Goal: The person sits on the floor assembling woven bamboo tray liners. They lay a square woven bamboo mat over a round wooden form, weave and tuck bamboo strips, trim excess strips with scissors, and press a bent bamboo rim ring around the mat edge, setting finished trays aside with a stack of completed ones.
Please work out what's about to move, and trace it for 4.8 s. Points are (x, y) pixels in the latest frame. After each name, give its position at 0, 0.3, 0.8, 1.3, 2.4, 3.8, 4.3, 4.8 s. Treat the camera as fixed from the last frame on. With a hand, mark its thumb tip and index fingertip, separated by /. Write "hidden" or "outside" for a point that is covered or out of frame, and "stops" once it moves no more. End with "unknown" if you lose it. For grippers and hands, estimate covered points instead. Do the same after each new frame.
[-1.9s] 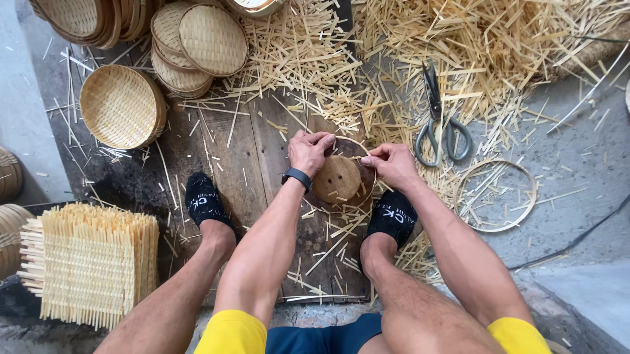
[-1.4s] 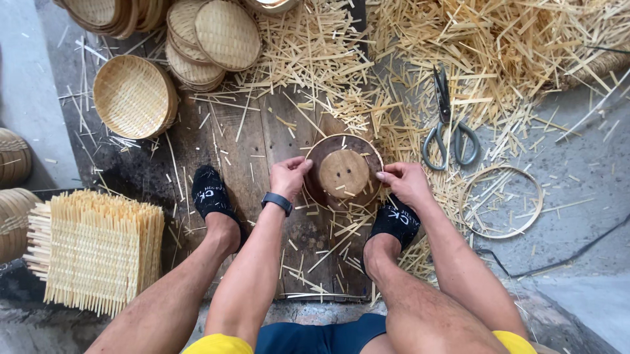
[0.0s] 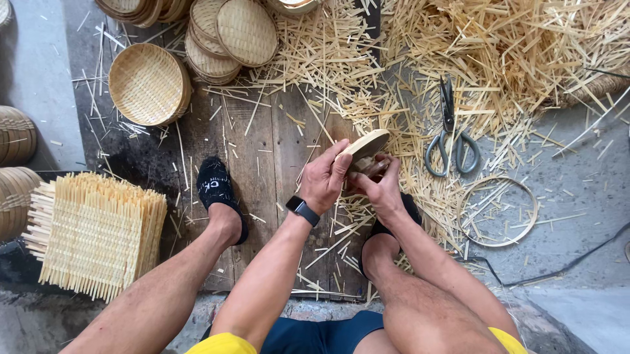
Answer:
round dark wooden form: (366, 165) (380, 171) (391, 172) (384, 170) (341, 145) stops
round woven bamboo tray: (362, 148) (321, 154) (306, 146) (130, 71) (139, 78) stops
woven bamboo mat: (93, 238) (93, 238) (93, 238) (93, 238) (87, 221) (114, 181) (100, 180) (64, 175)
stack of square woven mats: (97, 236) (97, 236) (97, 236) (97, 236) (94, 221) (121, 177) (110, 175) (127, 187)
left hand: (348, 156)/(346, 141) (289, 130)/(298, 150) (336, 176)/(337, 162) (168, 109)/(170, 102) (164, 225)/(85, 197) (98, 206)/(112, 210) (94, 197)/(30, 226) (100, 199)/(104, 184)
right hand: (353, 173)/(377, 156) (397, 184)/(384, 159) (416, 185)/(402, 170) (419, 180)/(405, 163) (374, 156)/(367, 147) (399, 160)/(385, 169) (397, 161)/(384, 166) (403, 164)/(386, 170)

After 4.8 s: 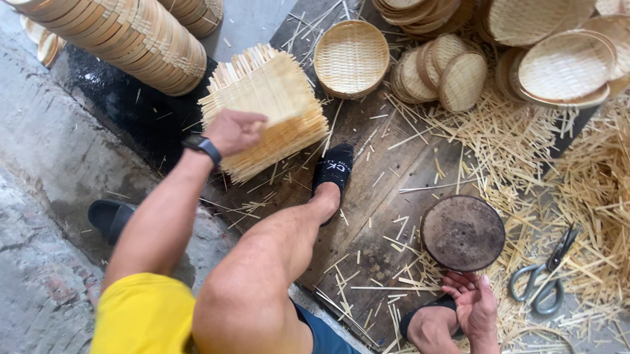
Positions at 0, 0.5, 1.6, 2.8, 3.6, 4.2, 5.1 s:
woven bamboo mat: (261, 98) (250, 73) (465, 246) (461, 252) stops
thin bamboo rim ring: outside outside outside outside outside outside (564, 288)
left hand: (258, 130)/(266, 121) (268, 85)/(258, 97) (426, 280)/(445, 269) (410, 198)/(393, 164) outside/(577, 350) (541, 261)/(504, 294) (515, 184)/(498, 202)
right hand: (484, 277)/(461, 270) (484, 279)/(459, 268) (478, 270)/(483, 264) outside outside (527, 308)/(538, 309) outside/(603, 307)

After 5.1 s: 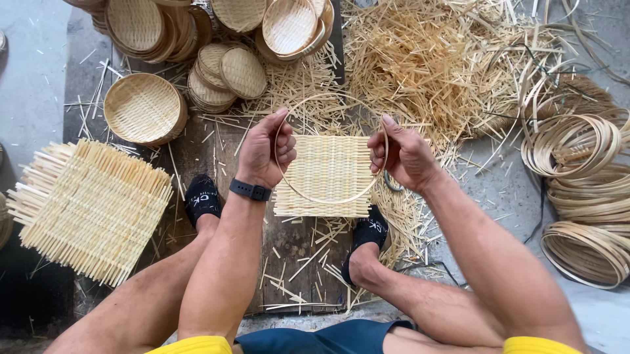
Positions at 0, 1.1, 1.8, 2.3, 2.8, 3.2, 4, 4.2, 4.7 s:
thin bamboo rim ring: (330, 148) (323, 175) (322, 178) (323, 178) (321, 176) (325, 172) (324, 174) (326, 175) (322, 178)
left hand: (280, 108)/(280, 127) (288, 177)/(286, 173) (288, 181)/(283, 175) (291, 177)/(287, 176) (296, 167)/(290, 160) (326, 154)/(327, 151) (323, 149)/(321, 158) (331, 169)/(321, 158) (307, 219)/(304, 204)
right hand: (390, 117)/(378, 144) (354, 175)/(358, 169) (352, 173)/(355, 168) (353, 175)/(357, 170) (331, 184)/(337, 166) (302, 211)/(302, 176) (340, 148)/(333, 153) (396, 130)/(392, 132) (399, 190)/(404, 184)

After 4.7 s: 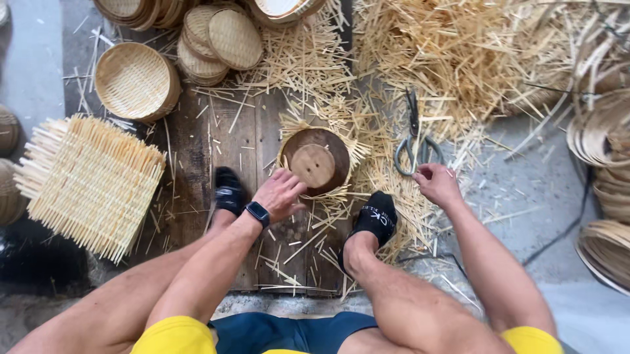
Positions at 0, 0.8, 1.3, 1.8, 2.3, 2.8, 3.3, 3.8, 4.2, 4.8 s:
large metal scissors: (414, 136) (387, 173) (377, 160) (364, 156) (363, 155) (357, 156) (365, 157) (362, 156) (361, 156) (369, 155)
round dark wooden form: (315, 162) (324, 165) (322, 163) (323, 174) (322, 170) (320, 170) (317, 170) stops
left hand: (305, 203)/(303, 187) (333, 189)/(338, 143) (336, 184)/(322, 141) (324, 197)/(337, 153) (337, 187)/(324, 142) (325, 198)/(334, 151) (329, 195)/(334, 151) (323, 201)/(335, 153) (329, 193)/(333, 150) (332, 190)/(326, 145)
right hand: (413, 174)/(420, 167) (385, 187)/(407, 177) (387, 167)/(402, 161) (379, 168)/(395, 157) (382, 170)/(392, 161) (386, 165)/(391, 159) (389, 163)/(393, 159) (385, 164)/(392, 160) (379, 164)/(390, 158) (383, 164)/(395, 158)

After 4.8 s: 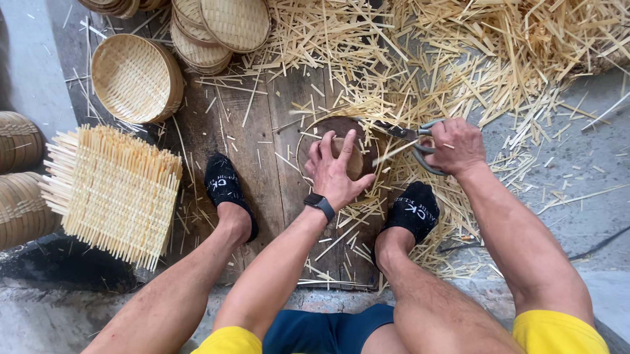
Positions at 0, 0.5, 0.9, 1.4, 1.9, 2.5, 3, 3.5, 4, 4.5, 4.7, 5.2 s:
large metal scissors: (408, 135) (396, 132) (431, 109) (472, 104) stops
round dark wooden form: (342, 157) (343, 157) (344, 160) (351, 172) (350, 170) (350, 165) (354, 152) (374, 156) (413, 165) (391, 161) (367, 141) (380, 153)
woven bamboo mat: (340, 157) (342, 157) (344, 160) (352, 169) (352, 168) (351, 166) (355, 152) (365, 132) (318, 146) (298, 106) (206, 66) (127, 60)
thin bamboo rim ring: (340, 157) (342, 157) (344, 160) (352, 169) (352, 168) (351, 166) (355, 152) (365, 132) (318, 146) (298, 106) (206, 66) (127, 60)
left hand: (365, 180)/(356, 130) (351, 192)/(372, 151) (357, 193)/(373, 155) (352, 126)/(344, 127) (334, 119)/(328, 116) (314, 156)/(309, 155) (335, 177)/(337, 177) (344, 155)/(339, 131) (280, 117)/(285, 130) (315, 151)/(319, 137) (221, 115)/(232, 105) (165, 104)/(163, 86)
right hand: (425, 141)/(439, 133) (417, 145)/(435, 130) (440, 134)/(455, 136) (389, 163)/(391, 157) (388, 166)/(393, 165) (388, 172)/(390, 171) (381, 176)/(383, 177) (353, 162)/(380, 138) (436, 169)/(412, 148) (421, 178)/(405, 160) (384, 157)/(381, 145) (422, 149)/(398, 154)

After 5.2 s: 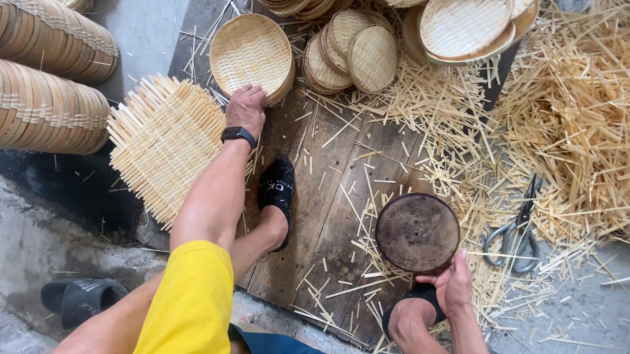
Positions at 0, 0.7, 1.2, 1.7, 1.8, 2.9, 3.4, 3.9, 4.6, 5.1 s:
round dark wooden form: (417, 232) (412, 218) (399, 194) hidden hidden hidden hidden hidden hidden hidden
woven bamboo mat: (250, 57) (247, 74) stops
thin bamboo rim ring: (250, 57) (247, 74) stops
woven bamboo mat: (172, 150) (172, 150) (183, 152) (399, 205) (403, 207) (395, 222) stops
left hand: (259, 105)/(266, 91) (257, 107)/(233, 65) (206, 182)/(193, 167) (391, 247)/(402, 234) (392, 258)/(404, 244) (343, 198)/(321, 168) (297, 149)/(263, 121) (267, 148)/(241, 133) (258, 169)/(238, 141) (265, 165)/(244, 143)
right hand: (463, 250)/(435, 242) (433, 241)/(423, 238) (419, 243)/(407, 238) (475, 239)/(448, 230) (459, 231)/(444, 223) (580, 314)/(600, 318) outside outside outside (505, 351)/(511, 342)

